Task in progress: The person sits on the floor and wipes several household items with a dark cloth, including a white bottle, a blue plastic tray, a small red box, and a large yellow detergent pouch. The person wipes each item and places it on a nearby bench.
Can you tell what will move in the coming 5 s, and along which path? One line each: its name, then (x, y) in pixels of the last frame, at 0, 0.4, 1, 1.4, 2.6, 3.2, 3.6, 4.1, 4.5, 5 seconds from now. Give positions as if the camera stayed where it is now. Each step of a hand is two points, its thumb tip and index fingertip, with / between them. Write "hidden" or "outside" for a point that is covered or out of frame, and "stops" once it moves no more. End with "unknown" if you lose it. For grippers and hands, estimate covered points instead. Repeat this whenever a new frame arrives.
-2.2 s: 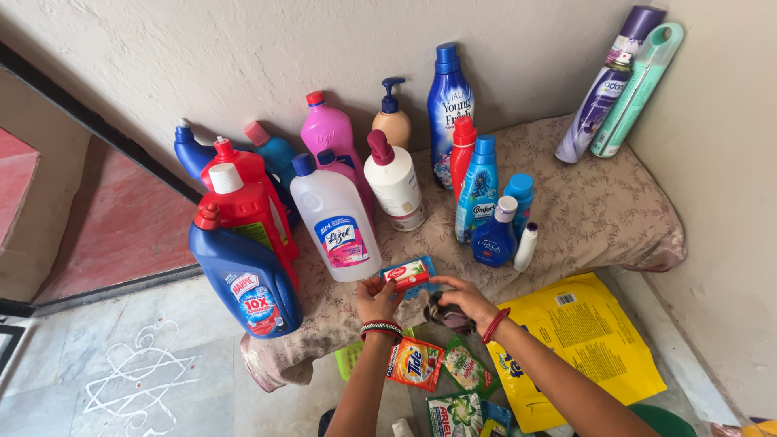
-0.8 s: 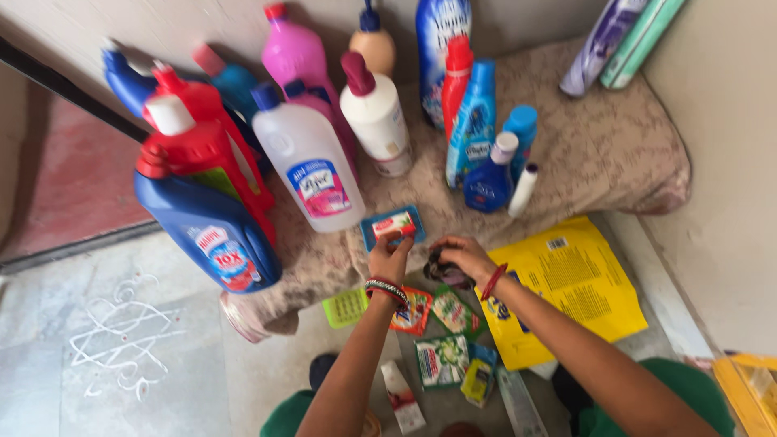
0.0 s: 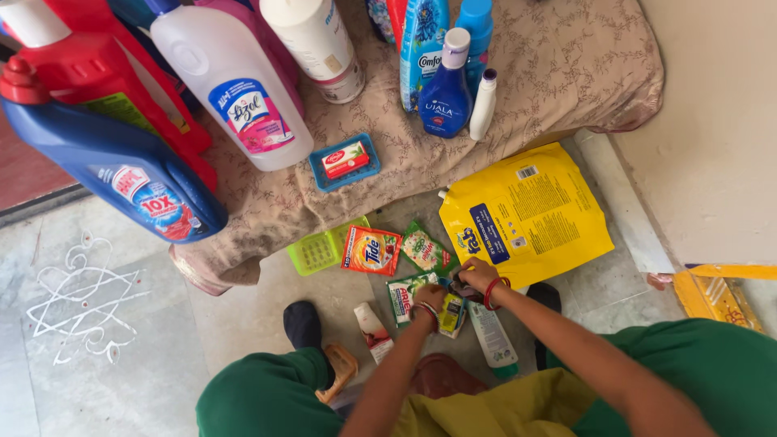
dark cloth: (463, 285) (466, 297) (470, 289) (459, 262) (398, 172) (384, 129) (375, 142) (392, 171) (379, 172) (383, 160)
blue plastic soap case lid: (449, 286) (453, 285) (452, 299) (440, 274) (366, 235) (317, 192) (312, 185) (322, 174) (299, 185) (306, 184)
left hand: (446, 291)/(444, 291) (452, 292)/(453, 288) (447, 270)/(451, 278) (449, 281)/(438, 261) (395, 208)/(390, 183) (378, 188)/(371, 163) (378, 183)/(374, 159) (380, 188)/(372, 166) (379, 190)/(373, 171) (374, 197)/(374, 176)
right hand: (461, 276)/(464, 270) (461, 282)/(464, 285) (467, 271)/(467, 277) (457, 244)/(454, 244) (415, 209)/(381, 191) (395, 165)/(365, 143) (391, 180)/(359, 162) (402, 160)/(378, 133) (397, 172)/(369, 144) (404, 172)/(371, 147)

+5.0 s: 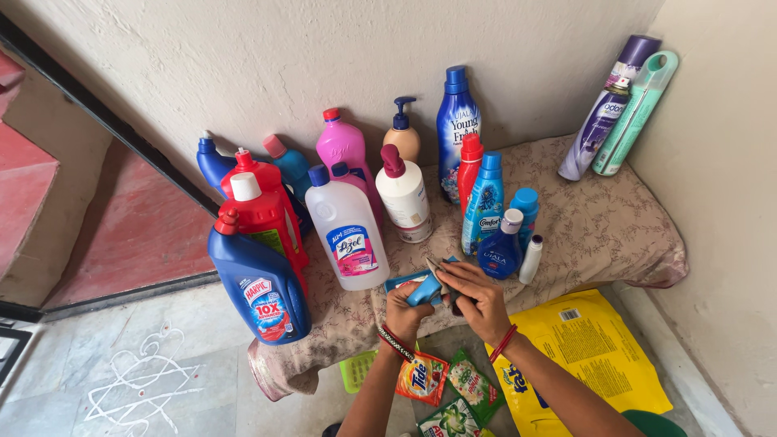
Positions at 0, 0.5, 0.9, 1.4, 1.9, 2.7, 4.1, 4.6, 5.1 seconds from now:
dark cloth: (447, 282) (445, 277) (461, 269) (451, 272) (431, 286) (428, 279) (434, 277) (468, 285) (469, 283)
blue plastic soap case lid: (425, 289) (420, 284) (425, 283) (422, 282) (435, 276) (417, 278) (410, 282) (432, 292) (425, 285)
left hand: (434, 311)/(436, 293) (431, 306)/(430, 283) (429, 309)/(427, 286) (422, 287)/(427, 276) (401, 279)/(424, 281) (382, 282)/(407, 273) (377, 283)/(398, 275) (427, 300)/(425, 290) (386, 281)/(400, 268)
right hand: (462, 292)/(440, 272) (457, 293)/(440, 270) (465, 287)/(453, 260) (459, 292)/(448, 259) (434, 315)/(417, 295) (442, 310)/(423, 285) (448, 305)/(429, 277) (468, 280)/(453, 260) (459, 282)/(452, 263)

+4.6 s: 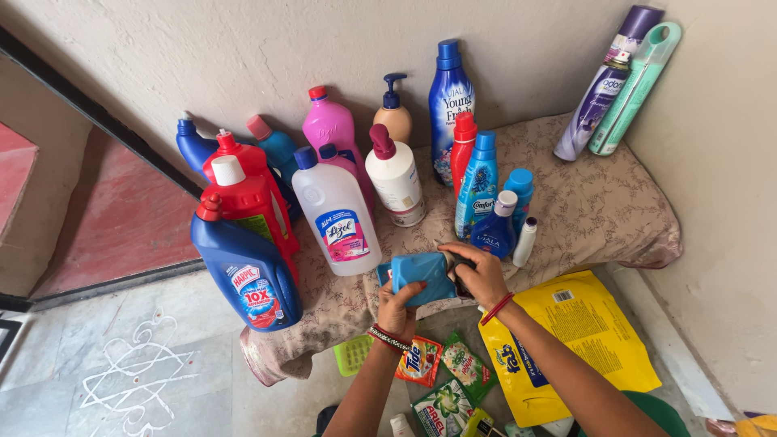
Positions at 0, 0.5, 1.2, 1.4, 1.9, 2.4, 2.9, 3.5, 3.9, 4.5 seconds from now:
dark cloth: (459, 269) (460, 267) (478, 246) (475, 244) (441, 257) (431, 263) (441, 268) (422, 297) (433, 266) (434, 273)
blue plastic soap case lid: (422, 277) (415, 270) (433, 266) (430, 263) (416, 271) (413, 277) (416, 267) (434, 263) (429, 280) (427, 270)
left hand: (418, 285)/(416, 275) (375, 267)/(389, 253) (433, 299)/(405, 257) (432, 286)/(408, 265) (420, 280)/(406, 271) (418, 278)/(413, 270) (385, 267)/(416, 274) (401, 272)/(426, 282) (404, 274)/(426, 285) (400, 273)/(419, 279)
right hand: (459, 265)/(443, 244) (450, 267)/(443, 247) (471, 243)/(472, 230) (465, 243)/(465, 223) (450, 278)/(432, 247) (449, 283)/(425, 257) (443, 281)/(449, 255) (431, 305)/(410, 287) (443, 286)/(424, 267) (441, 298)/(429, 280)

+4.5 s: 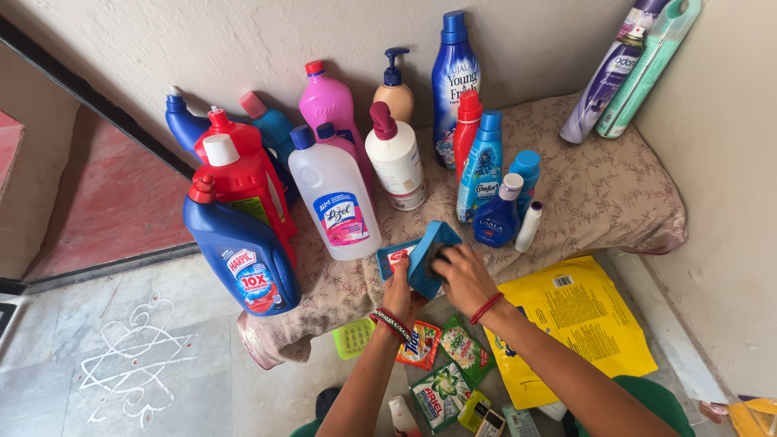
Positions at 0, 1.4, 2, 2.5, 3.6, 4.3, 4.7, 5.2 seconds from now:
dark cloth: (438, 259) (428, 278) (451, 248) (443, 260) (438, 252) (434, 253) (449, 239) (434, 267)
right hand: (445, 284)/(433, 266) (431, 287)/(416, 275) (450, 257)/(442, 246) (451, 273)/(441, 256) (450, 270)/(423, 250) (447, 274)/(428, 259) (451, 262)/(433, 241) (443, 285)/(426, 268)

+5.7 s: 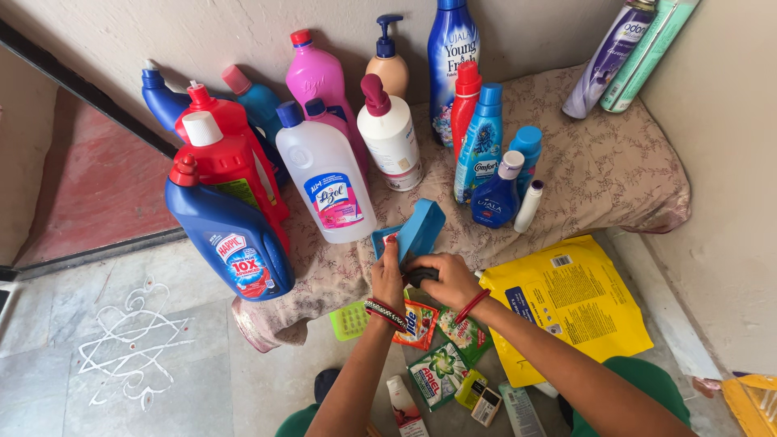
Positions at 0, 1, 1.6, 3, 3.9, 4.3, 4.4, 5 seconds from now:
dark cloth: (420, 276) (452, 243) (422, 266) (453, 283) (442, 287) (440, 290) stops
blue plastic soap case lid: (420, 233) (427, 236) (424, 232) (397, 240) (405, 234) stops
left hand: (387, 239)/(408, 254) (401, 240)/(421, 250) (390, 243)/(412, 248) (400, 272)/(374, 227) (399, 264)/(382, 223) (399, 261)/(373, 234) (399, 260)/(370, 235) (409, 269)/(370, 236)
right hand: (424, 281)/(405, 268) (457, 231)/(457, 216) (428, 272)/(417, 256) (451, 278)/(437, 231) (439, 283)/(440, 231) (437, 285)/(439, 233) (437, 286)/(439, 234) (432, 288)/(442, 238)

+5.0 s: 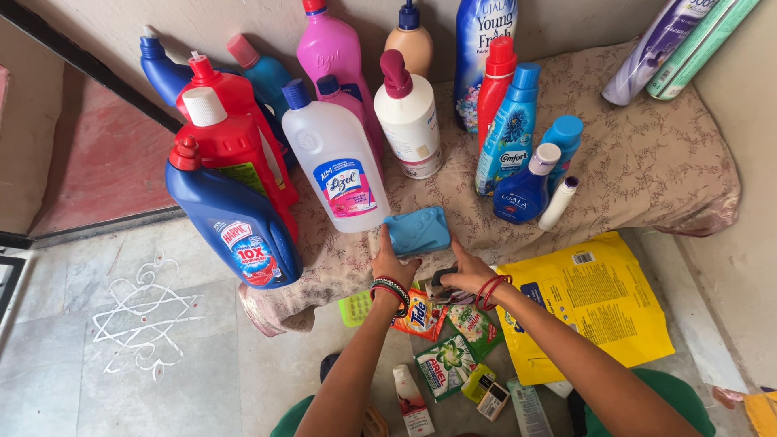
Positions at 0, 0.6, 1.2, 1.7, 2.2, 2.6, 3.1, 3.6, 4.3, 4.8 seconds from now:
dark cloth: (446, 286) (443, 285) (467, 289) (528, 329) (561, 361) (558, 365) (557, 343) (639, 349) outside outside
large yellow detergent pouch: (583, 307) (583, 307) (583, 307) (583, 307) (583, 307) (580, 302) (601, 301) (635, 315) (675, 370) (641, 389)
left hand: (419, 262)/(379, 224) (426, 261)/(377, 240) (440, 273)/(396, 245) (468, 339)/(459, 320) (515, 376)/(499, 362) (520, 357)/(499, 354) (543, 356)/(532, 336) (618, 347)/(609, 320) (550, 325)/(538, 295) (494, 327)/(506, 319)
right hand: (443, 283)/(456, 230) (441, 281)/(458, 232) (468, 291)/(466, 278) (533, 335)/(536, 318) (566, 357)/(571, 348) (559, 360)/(566, 350) (559, 352)/(562, 337) (651, 368)/(638, 339) outside outside

